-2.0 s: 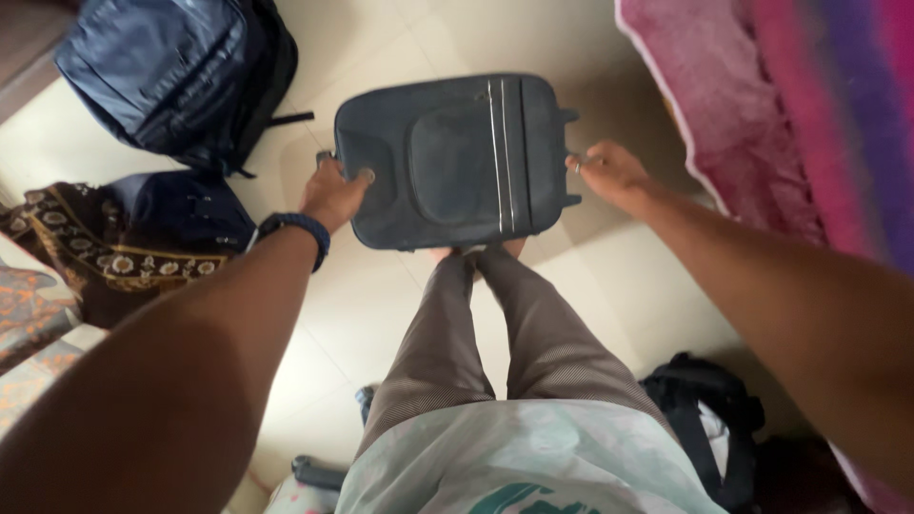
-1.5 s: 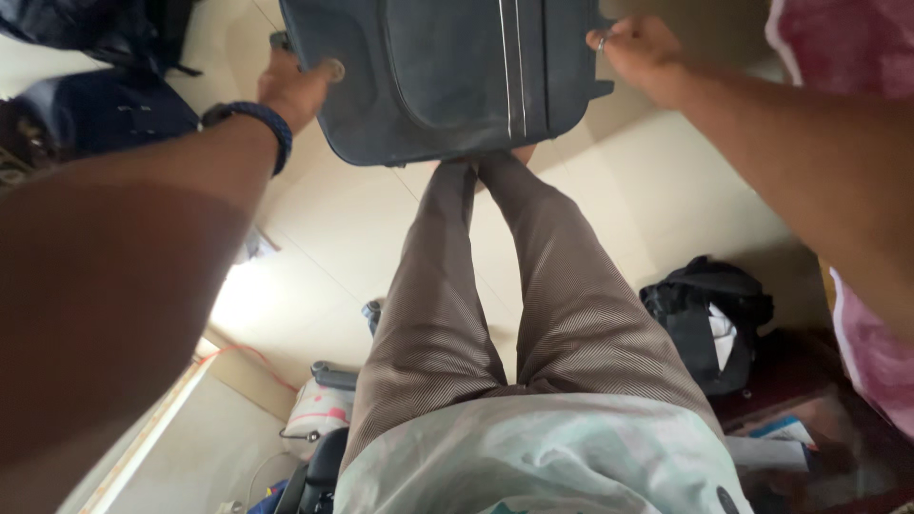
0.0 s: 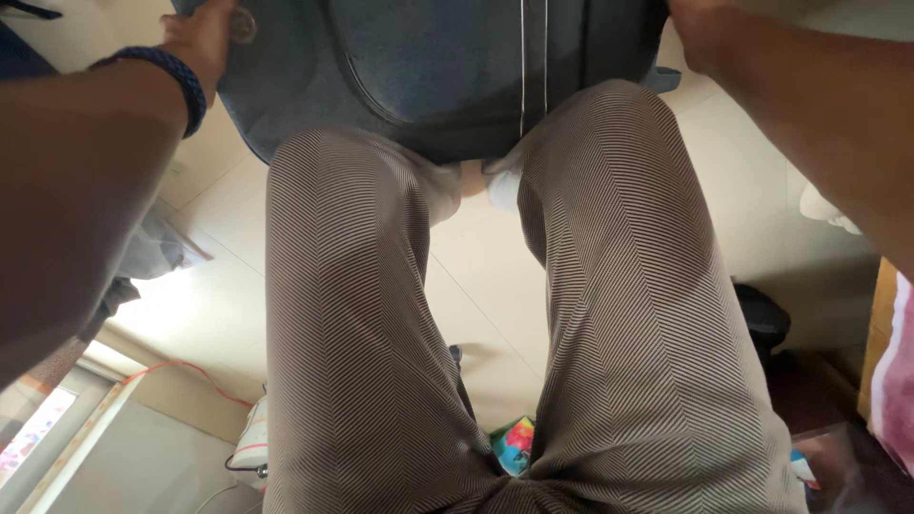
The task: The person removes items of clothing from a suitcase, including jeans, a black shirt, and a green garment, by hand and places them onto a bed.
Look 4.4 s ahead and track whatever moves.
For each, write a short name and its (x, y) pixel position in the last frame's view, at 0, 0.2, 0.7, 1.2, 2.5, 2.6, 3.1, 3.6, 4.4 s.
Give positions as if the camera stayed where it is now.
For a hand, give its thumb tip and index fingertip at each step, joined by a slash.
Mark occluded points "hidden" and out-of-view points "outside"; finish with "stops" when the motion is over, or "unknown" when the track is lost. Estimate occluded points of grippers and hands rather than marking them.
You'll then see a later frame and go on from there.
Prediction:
dark gray fabric suitcase: (436, 36) (436, 36) (422, 62) (428, 61) (475, 111) (484, 107) (556, 106) (827, 187) outside
left hand: outside/(168, 26) (212, 2)/(157, 47) (222, 19)/(172, 66) (236, 32)/(184, 77) outside/(89, 80) outside/(79, 65) outside outside outside
right hand: outside/(648, 7) outside/(643, 11) outside/(630, 19) unknown

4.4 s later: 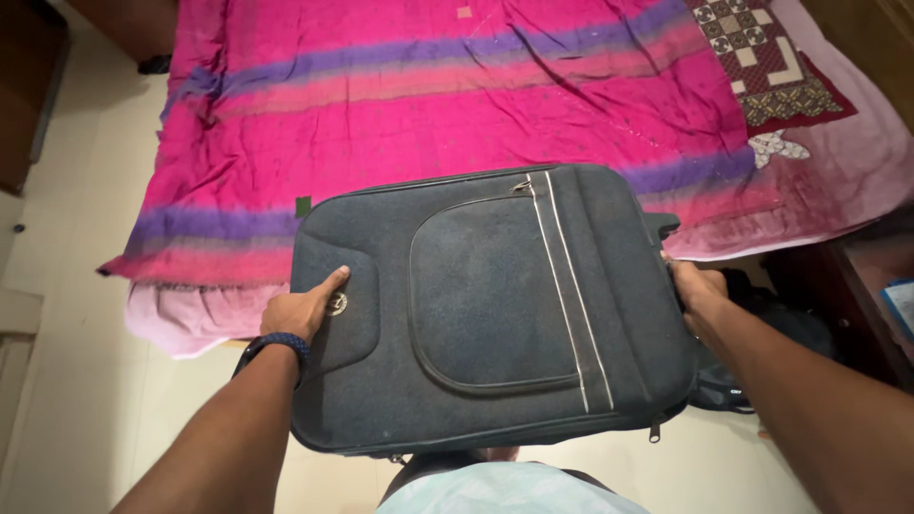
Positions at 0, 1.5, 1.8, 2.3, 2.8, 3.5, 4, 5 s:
dark gray fabric suitcase: (493, 307) (485, 140) (484, 139) (482, 134) (479, 136) (479, 150) (479, 131) (478, 159)
left hand: (344, 275)/(304, 313) (367, 111)/(329, 151) (369, 111)/(335, 151) (372, 110)/(338, 149) (376, 113)/(340, 150) (380, 130)/(343, 163) (391, 154)/(373, 151) (430, 269)/(421, 278)
right hand: (664, 255)/(662, 275) (641, 118)/(641, 136) (636, 117)/(637, 135) (634, 113)/(635, 129) (630, 117)/(631, 133) (630, 141)/(628, 154) (588, 128)/(612, 122) (544, 247)/(558, 251)

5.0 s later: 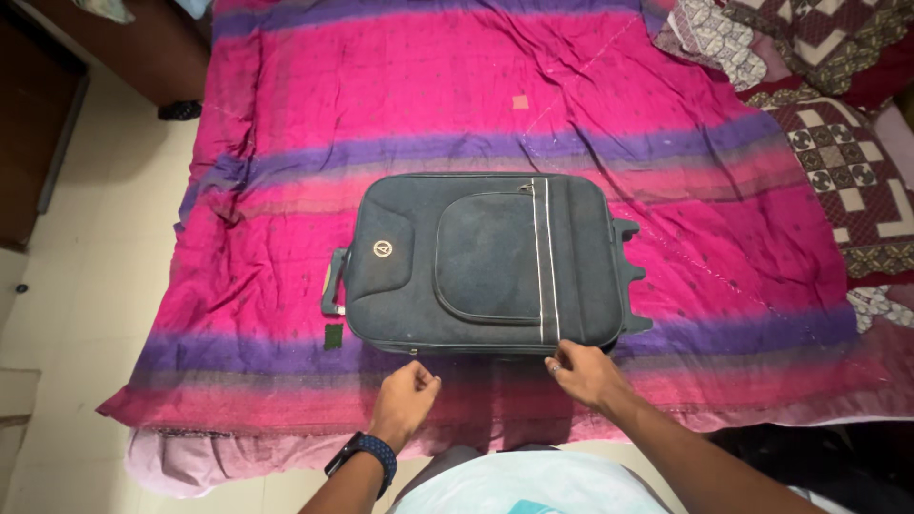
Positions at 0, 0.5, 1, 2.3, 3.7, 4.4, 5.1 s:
dark gray fabric suitcase: (486, 261) (486, 261) (487, 254) (485, 251) (485, 251) (491, 249) (503, 244)
left hand: (435, 377)/(426, 384) (424, 389)/(415, 396) (386, 320)/(384, 340) (372, 307)/(367, 330) (415, 357)/(415, 350) (393, 331)/(392, 338) (379, 310)/(377, 326)
right hand: (548, 360)/(561, 362) (561, 363)/(574, 367) (593, 318)/(604, 329) (618, 313)/(614, 341) (620, 320)/(625, 341) (633, 310)/(634, 323) (649, 305)/(643, 308)

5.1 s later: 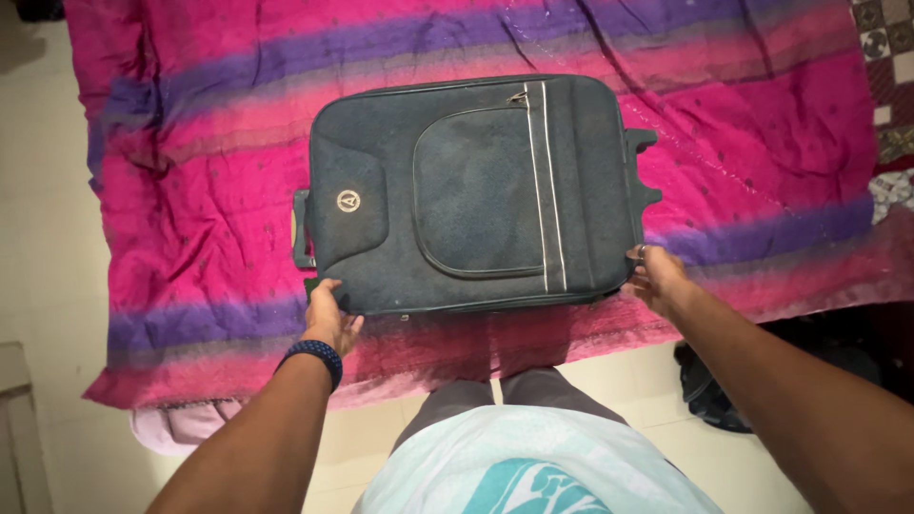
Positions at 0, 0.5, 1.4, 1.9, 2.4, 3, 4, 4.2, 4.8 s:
dark gray fabric suitcase: (473, 194) (473, 199) (472, 201) (466, 215) (467, 220) (467, 235) (472, 239) (475, 238) (473, 222)
left hand: (335, 279)/(336, 293) (329, 285)/(336, 294) (332, 281)/(333, 291) (320, 253)/(314, 274) (327, 244)/(313, 256) (319, 231)/(302, 257) (322, 231)/(302, 260) (323, 209)/(299, 235) (366, 110)/(333, 124)
right hand: (635, 252)/(628, 254) (640, 261)/(631, 257) (633, 258)/(630, 260) (620, 163)/(620, 163) (615, 147)/(629, 156) (610, 189)/(627, 215) (617, 187)/(626, 219) (626, 200)/(629, 233) (636, 266)/(606, 289)

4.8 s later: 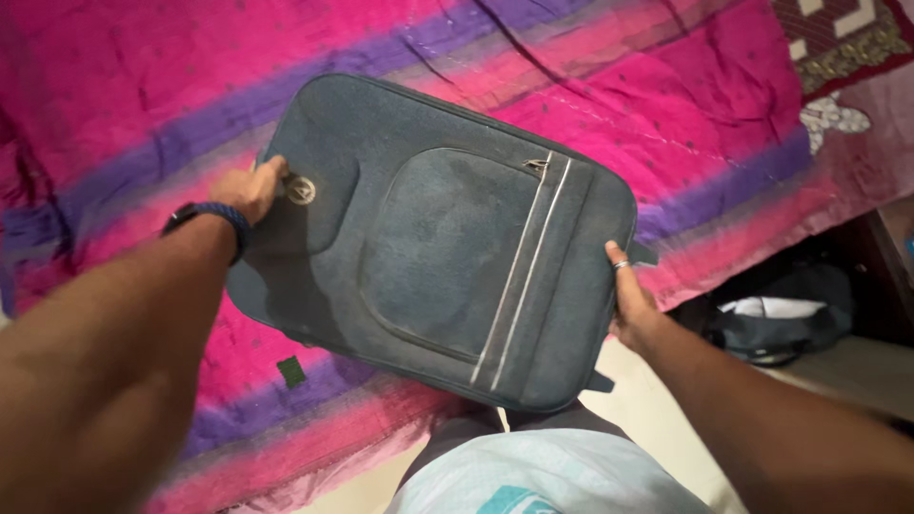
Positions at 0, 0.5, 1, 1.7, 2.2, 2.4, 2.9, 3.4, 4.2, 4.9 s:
dark gray fabric suitcase: (433, 247) (439, 223) (443, 224) (419, 259) (450, 248) (464, 252) (462, 269) (445, 271) (439, 246) (442, 237)
left hand: (284, 165)/(255, 187) (312, 127)/(279, 145) (327, 144)/(273, 138) (359, 334)/(320, 328) (422, 384)/(397, 385) (433, 384)/(410, 390) (402, 358)/(381, 371) (383, 343)/(355, 369) (362, 300)/(353, 336) (354, 303)/(357, 333)
right hand: (610, 244)/(587, 271) (602, 262)/(584, 285) (597, 260)/(582, 283) (574, 265)/(596, 279) (523, 200)/(541, 175) (514, 195)/(533, 169) (521, 191)/(545, 170) (515, 187)/(541, 175) (498, 167)/(520, 164) (495, 140)/(521, 164)

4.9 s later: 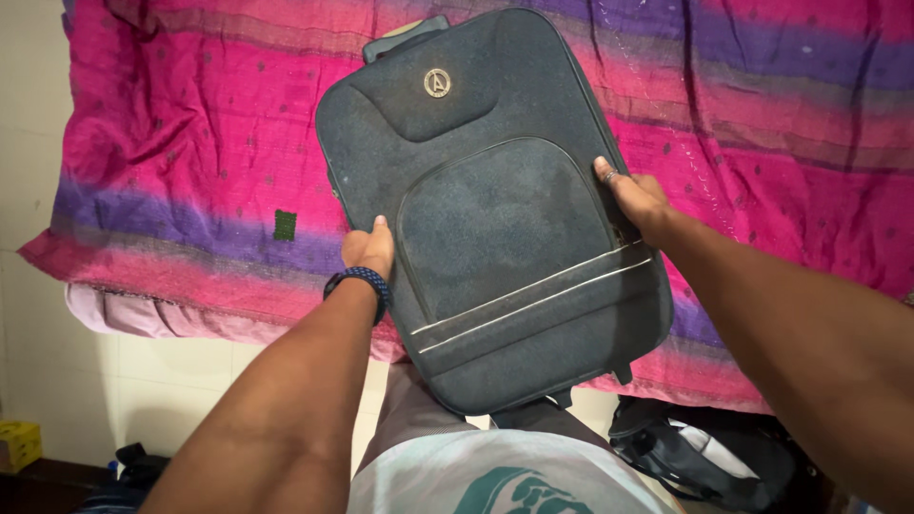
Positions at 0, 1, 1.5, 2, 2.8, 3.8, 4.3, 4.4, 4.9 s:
dark gray fabric suitcase: (493, 214) (561, 190) (563, 213) (564, 200) (572, 201) (553, 197) (509, 232) (506, 229) (500, 231)
left hand: (382, 219)/(367, 245) (442, 131)/(408, 146) (459, 139)/(432, 154) (465, 146)/(434, 158) (468, 150)/(437, 162) (541, 51)/(507, 38) (563, 119)/(538, 98) (551, 124)/(526, 103) (547, 145)/(527, 98)
right hand: (598, 163)/(603, 196) (712, 175)/(705, 219) (694, 194)/(682, 233) (703, 235)/(678, 245) (691, 271)/(683, 270) (548, 327)/(530, 330) (486, 362)/(467, 372) (487, 360)/(469, 369) (467, 374)/(459, 374)

